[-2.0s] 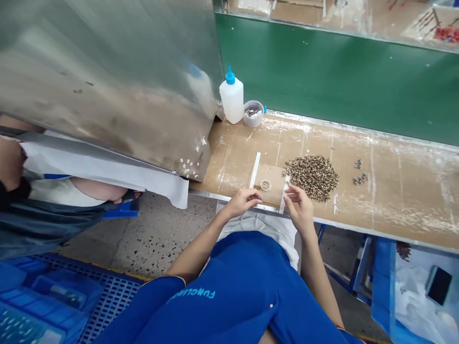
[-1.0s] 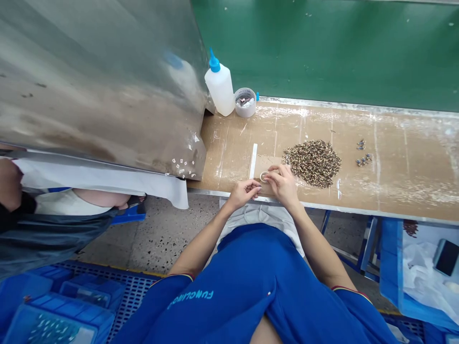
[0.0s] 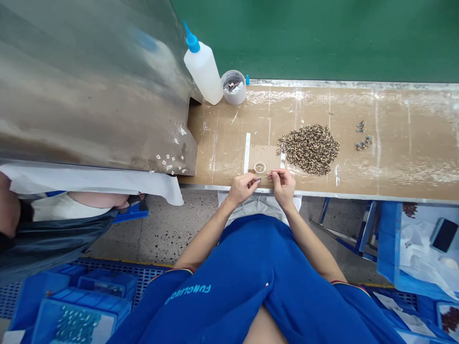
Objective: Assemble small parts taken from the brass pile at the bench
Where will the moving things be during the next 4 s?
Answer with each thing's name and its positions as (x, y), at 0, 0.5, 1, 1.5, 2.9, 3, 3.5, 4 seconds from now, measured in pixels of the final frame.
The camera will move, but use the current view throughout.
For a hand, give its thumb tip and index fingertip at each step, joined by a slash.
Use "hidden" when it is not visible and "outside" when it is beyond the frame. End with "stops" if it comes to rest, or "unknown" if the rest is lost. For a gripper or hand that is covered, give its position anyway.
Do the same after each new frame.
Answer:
right hand: (274, 172)/(270, 173) (269, 173)/(267, 174) (271, 174)/(267, 175) (288, 165)/(284, 166) (263, 169)/(261, 170) (261, 168)/(258, 169) (264, 165)/(262, 168) (271, 172)/(268, 173)

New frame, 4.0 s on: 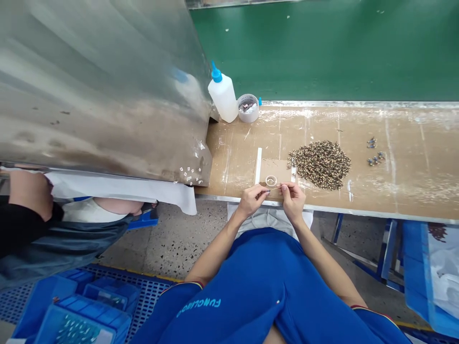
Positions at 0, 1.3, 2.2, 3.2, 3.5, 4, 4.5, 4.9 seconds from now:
right hand: (283, 184)/(279, 185) (279, 186)/(272, 187) (293, 179)/(287, 172) (301, 181)/(296, 178) (300, 182)/(295, 182) (294, 184)/(293, 184) (282, 192)/(278, 192) (279, 192)/(278, 191)

